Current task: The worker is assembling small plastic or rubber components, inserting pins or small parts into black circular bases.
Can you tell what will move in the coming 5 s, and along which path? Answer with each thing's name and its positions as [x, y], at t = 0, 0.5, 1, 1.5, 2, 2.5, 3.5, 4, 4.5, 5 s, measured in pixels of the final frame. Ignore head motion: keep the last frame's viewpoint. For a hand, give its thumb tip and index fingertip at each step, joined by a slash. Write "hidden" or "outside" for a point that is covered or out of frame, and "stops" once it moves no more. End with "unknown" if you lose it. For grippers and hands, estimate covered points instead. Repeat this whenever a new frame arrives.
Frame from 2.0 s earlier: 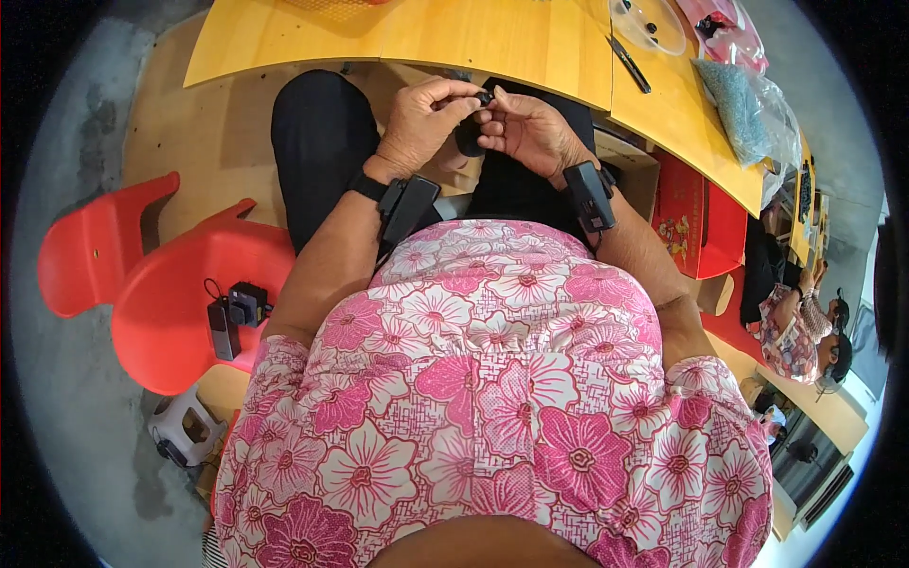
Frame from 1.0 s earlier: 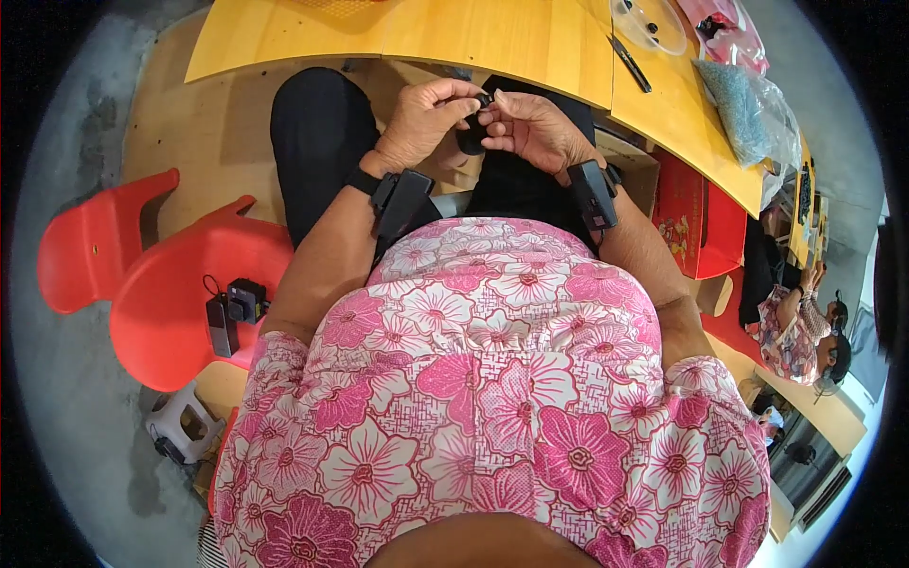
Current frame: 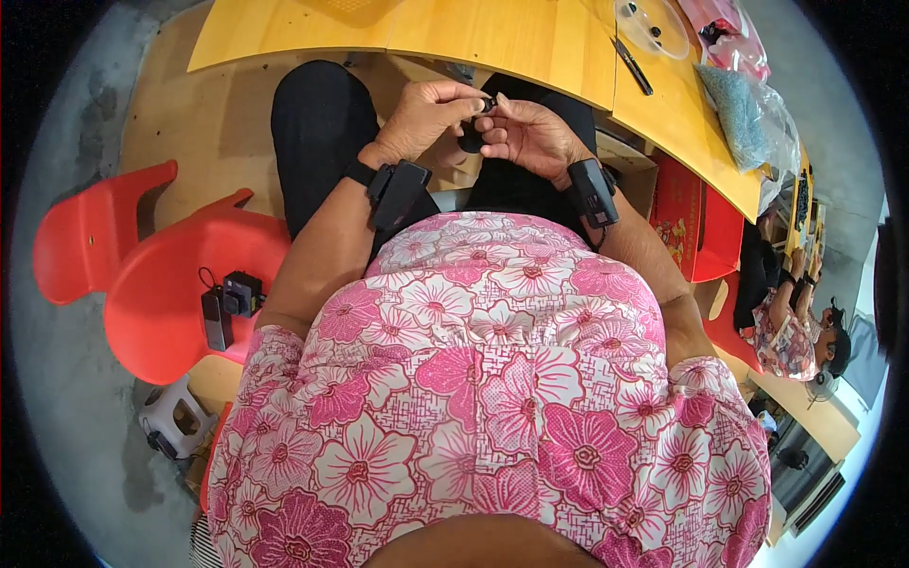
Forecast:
right hand: [506, 96]/[482, 107] [510, 93]/[484, 108] [507, 100]/[485, 110] [505, 96]/[489, 99] [502, 92]/[488, 92] [503, 93]/[482, 102] [499, 91]/[479, 105] [503, 89]/[482, 104] [499, 86]/[478, 102] [485, 101]/[473, 112]

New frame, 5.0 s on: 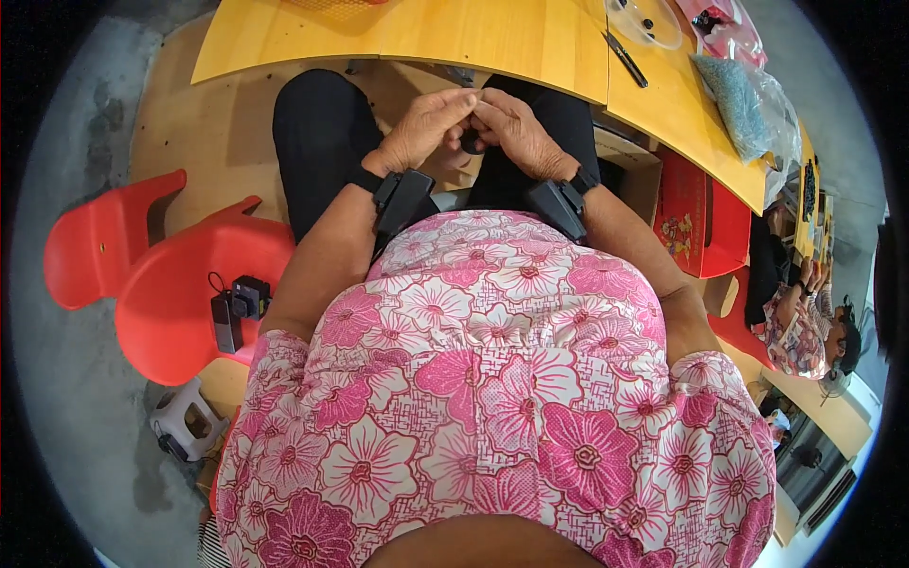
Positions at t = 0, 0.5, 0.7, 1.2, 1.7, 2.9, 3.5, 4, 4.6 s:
small black round plastic assembly: [476, 96] [476, 96] [477, 96] [481, 93] [486, 90] [645, 29] stops
black circular plastic base: hidden hidden hidden hidden hidden hidden hidden outside [473, 67]
left hand: [472, 101]/[482, 98] [472, 96]/[481, 96] [466, 89]/[481, 89] [477, 103]/[487, 100] [460, 86]/[483, 88] [476, 101]/[484, 87] [482, 91]/[492, 90] [484, 94]/[491, 92] [455, 72]/[471, 76]
right hand: [476, 102]/[466, 114] [477, 96]/[457, 104] [490, 88]/[463, 100] [473, 105]/[464, 114] [500, 82]/[477, 97] outside outside outside [482, 73]/[472, 59]

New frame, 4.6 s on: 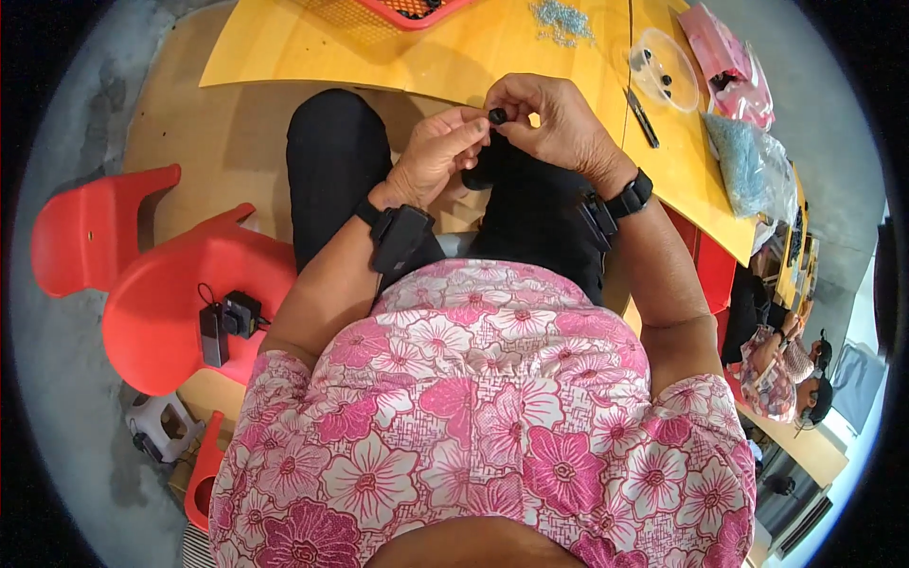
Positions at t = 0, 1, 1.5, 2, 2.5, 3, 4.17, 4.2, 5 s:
black circular plastic base: [497, 116] [477, 128] [482, 130] [484, 129] [480, 128] [483, 120] [491, 126] [493, 127] [503, 130]
left hand: [478, 119]/[492, 123] [469, 128]/[481, 126] [471, 129]/[484, 131] [472, 129]/[485, 129] [472, 127]/[484, 125] [474, 123]/[485, 120] [483, 130]/[489, 126] [486, 131]/[492, 129] [499, 136]/[505, 131]
right hand: [505, 124]/[497, 108] [509, 112]/[503, 94] [542, 56]/[545, 44] [539, 61]/[546, 52] [538, 63]/[536, 59] [524, 95]/[517, 78] [520, 83]/[507, 90] [524, 75]/[511, 81] outside

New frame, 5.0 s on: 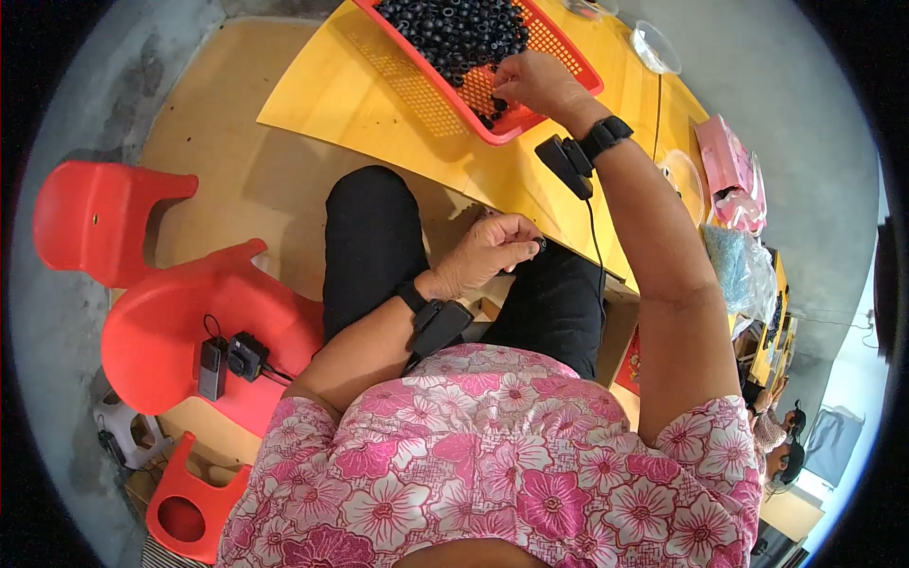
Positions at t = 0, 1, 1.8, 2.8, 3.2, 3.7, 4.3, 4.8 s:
black circular plastic cap: hidden [561, 211] [548, 249] [542, 247] stops
left hand: [536, 250]/[541, 245] [521, 238]/[526, 234] [527, 254]/[536, 245] stops
right hand: [504, 90]/[504, 83] [568, 219]/[563, 201] [554, 256]/[552, 243] [548, 255]/[547, 245] stops

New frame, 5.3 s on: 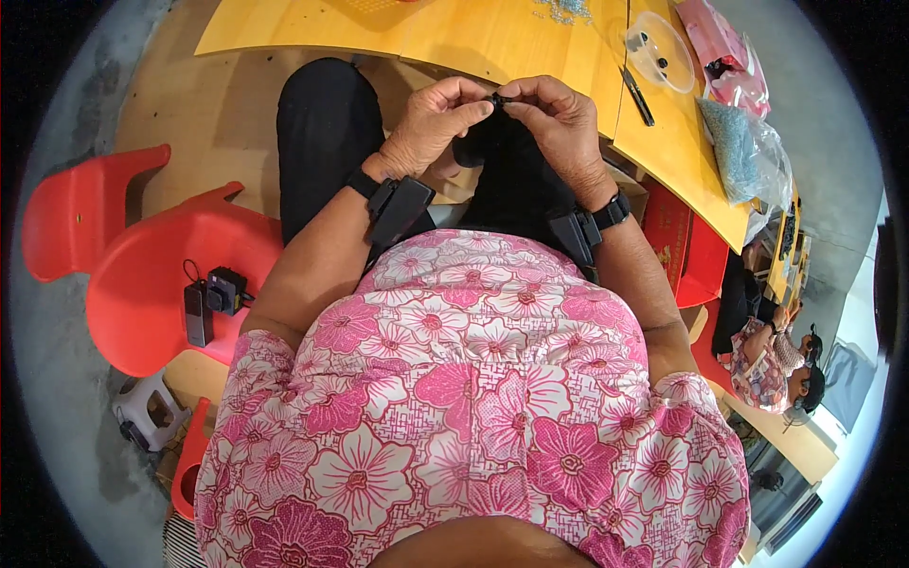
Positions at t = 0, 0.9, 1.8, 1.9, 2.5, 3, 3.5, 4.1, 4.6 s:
right hand: [509, 107]/[507, 95] [504, 109]/[499, 97] [505, 109]/[498, 93] [505, 109]/[498, 94] [508, 106]/[500, 95] [507, 110]/[499, 97] [502, 112]/[494, 102] [506, 104]/[494, 97] [504, 112]/[490, 107]

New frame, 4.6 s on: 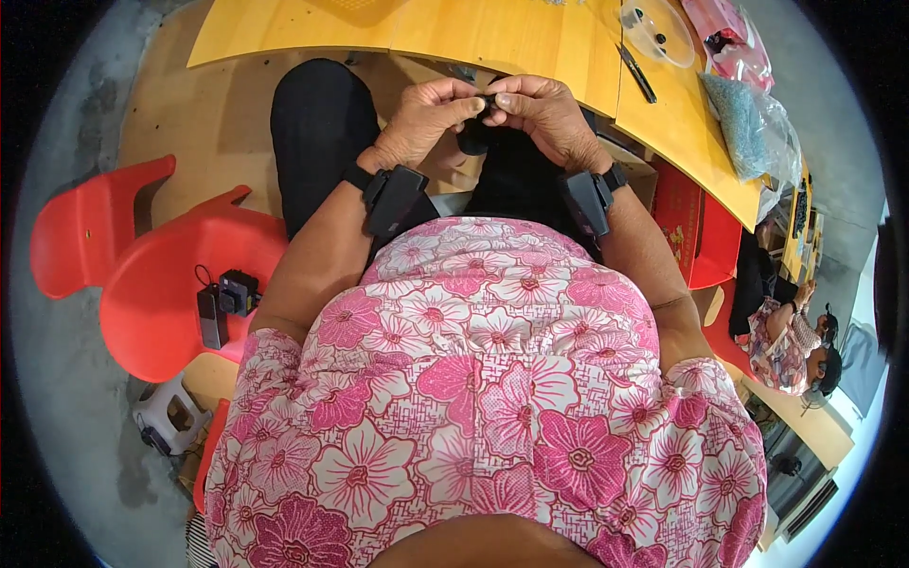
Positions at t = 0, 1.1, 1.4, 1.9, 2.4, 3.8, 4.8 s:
black circular plastic base: [486, 101] [485, 97] [484, 96] [484, 95] [481, 96] [497, 62] [505, 49]
black circular plastic cap: [491, 101] [493, 97] [492, 96] [490, 93] [485, 92] [502, 61] [505, 48]
left hand: [479, 103]/[483, 102] [483, 104]/[484, 93] [481, 104]/[482, 91] [477, 101]/[479, 91] [465, 94]/[476, 91] [491, 68]/[490, 55] [518, 70]/[517, 36]
right hand: [501, 96]/[487, 92] [509, 95]/[485, 106] [508, 90]/[486, 103] [504, 85]/[484, 98] [502, 84]/[480, 99] [519, 53]/[497, 71] [509, 60]/[502, 45]

